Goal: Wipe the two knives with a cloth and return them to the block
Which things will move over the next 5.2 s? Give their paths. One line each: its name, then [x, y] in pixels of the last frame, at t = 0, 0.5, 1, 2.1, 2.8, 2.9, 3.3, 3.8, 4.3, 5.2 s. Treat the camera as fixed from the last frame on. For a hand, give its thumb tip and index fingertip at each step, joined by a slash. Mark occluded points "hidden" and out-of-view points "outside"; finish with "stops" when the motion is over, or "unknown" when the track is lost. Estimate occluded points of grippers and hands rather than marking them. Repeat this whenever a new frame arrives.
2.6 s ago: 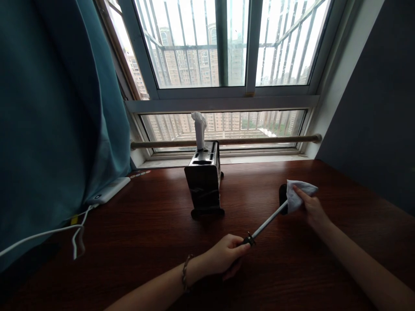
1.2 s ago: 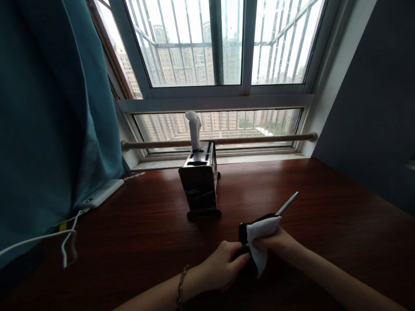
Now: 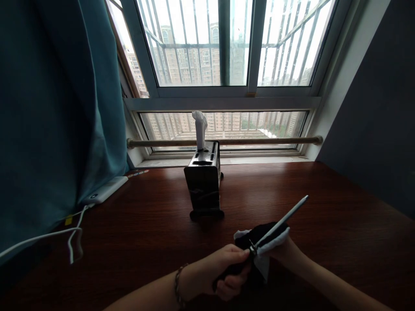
black-handled honing steel: [263, 239] [268, 239] [282, 217] [259, 238] [258, 239] [257, 239] [261, 234] [241, 196] [201, 68] [193, 90]
white and black cloth: [264, 244] [264, 241] [263, 238] [294, 202] [293, 205] [292, 206] [294, 205] [279, 221] [280, 218] [281, 215]
left hand: [248, 252]/[246, 272] [247, 255]/[244, 274] [254, 258]/[251, 269] [253, 256]/[247, 265] [252, 271]/[248, 265] [251, 273]/[248, 265] [240, 251]/[255, 235] [233, 184]/[231, 187] [201, 27]/[197, 44] [194, 63]/[190, 72]

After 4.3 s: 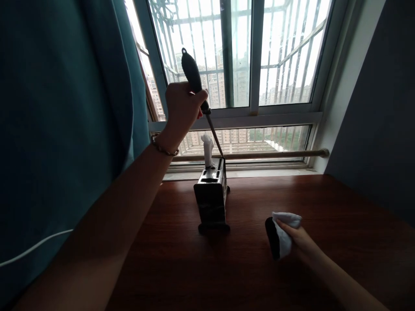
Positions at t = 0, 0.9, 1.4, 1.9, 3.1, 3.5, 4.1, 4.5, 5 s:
black-handled honing steel: [207, 116] [202, 124] [206, 124] [206, 125] [205, 128] [215, 141] [215, 146] [215, 150] [214, 154]
left hand: [207, 92]/[205, 103] [203, 106]/[200, 112] [208, 105]/[205, 113] [209, 106]/[205, 113] [208, 111]/[204, 118] [223, 131]/[215, 139] [221, 152]/[212, 153] [221, 158]/[210, 160] [214, 166]/[208, 166]

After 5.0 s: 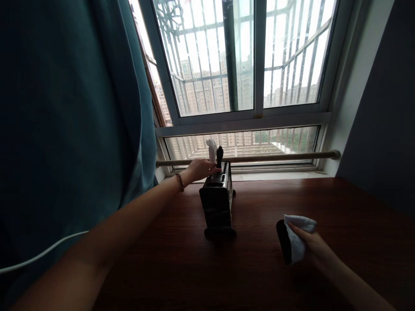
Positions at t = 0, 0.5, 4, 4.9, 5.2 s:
white and black cloth: [294, 237] [294, 237] [277, 244] [305, 249] [298, 264]
cleaver with white-wrapped handle: [212, 152] [212, 152] [247, 188] [289, 239] [277, 253]
left hand: [219, 170]/[214, 170] [208, 171]/[210, 174] [190, 168]/[199, 180] [228, 231]/[253, 246] [262, 265]/[271, 283]
right hand: [288, 224]/[288, 223] [288, 224]/[287, 222] [289, 244]/[284, 231] [314, 232]/[313, 229] [304, 240]/[298, 233]

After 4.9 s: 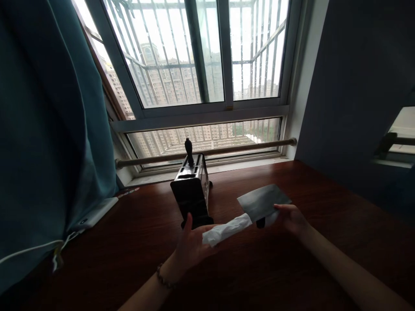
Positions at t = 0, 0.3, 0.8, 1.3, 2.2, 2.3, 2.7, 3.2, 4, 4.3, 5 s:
white and black cloth: [267, 219] [262, 232] [278, 203] [263, 212] [261, 217] [262, 217] [239, 233] [257, 216] [249, 231] [265, 220] [271, 215]
cleaver with white-wrapped handle: [252, 213] [243, 227] [236, 223] [236, 226] [238, 231] [238, 232] [258, 216] [236, 231] [231, 240] [238, 230] [237, 230]
left hand: [198, 218]/[223, 226] [231, 241]/[240, 254] [230, 246]/[230, 246] [231, 248]/[230, 248] [231, 253]/[232, 253] [231, 253]/[231, 252] [231, 256]/[228, 259] [232, 257]/[230, 255] [232, 255]/[228, 256] [233, 253]/[230, 254] [230, 248]/[228, 254]
right hand: [274, 205]/[273, 202] [266, 212]/[261, 208] [273, 209]/[270, 207] [254, 228]/[250, 213] [258, 220]/[256, 213] [259, 218]/[258, 213] [240, 253]/[227, 239] [250, 218]/[246, 206] [245, 240]/[235, 225] [257, 221]/[253, 209] [263, 216]/[255, 208]

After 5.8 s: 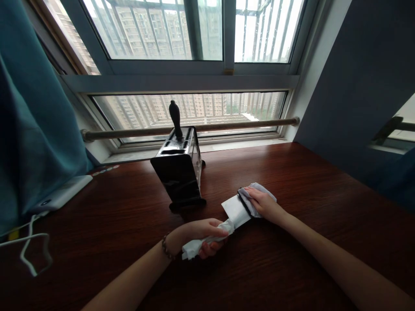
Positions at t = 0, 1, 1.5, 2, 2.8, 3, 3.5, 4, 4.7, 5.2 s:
white and black cloth: [256, 198] [241, 213] [256, 198] [272, 189] [239, 207] [238, 206] [252, 194] [260, 182] [273, 206] [270, 207]
cleaver with white-wrapped handle: [233, 214] [227, 227] [235, 217] [236, 218] [225, 232] [225, 231] [235, 219] [236, 216] stops
left hand: [228, 234]/[225, 238] [229, 238]/[223, 241] [229, 240]/[224, 241] [227, 241]/[222, 242] [227, 241]/[218, 245] [228, 242]/[219, 246] [229, 241]/[224, 241] stops
right hand: [249, 198]/[241, 190] [236, 221]/[225, 210] [249, 199]/[245, 189] [263, 186]/[258, 181] [238, 222]/[226, 212] [236, 222]/[224, 212] [244, 203]/[238, 194] [266, 189]/[264, 191] [263, 209]/[259, 198] [263, 210]/[258, 204]

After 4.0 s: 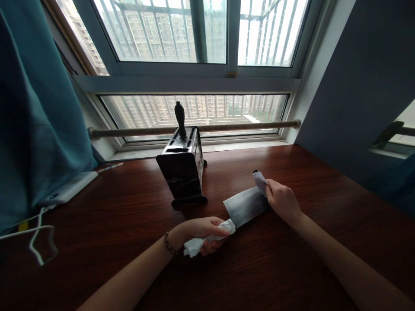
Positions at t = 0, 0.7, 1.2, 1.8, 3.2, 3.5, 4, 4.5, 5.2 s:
white and black cloth: [261, 182] [273, 206] [270, 207] [251, 207] [243, 206] [253, 197] [265, 193] [266, 193] [244, 207]
cleaver with white-wrapped handle: [237, 213] [236, 213] [236, 213] [232, 218] [229, 226] [233, 217] [235, 215] [235, 214] [228, 227]
right hand: [266, 188]/[264, 191] [263, 209]/[259, 198] [263, 209]/[258, 204] [249, 213]/[239, 204] [241, 221]/[229, 210] [247, 205]/[239, 194] [255, 195]/[254, 185] [256, 195]/[256, 185] [241, 221]/[230, 208]

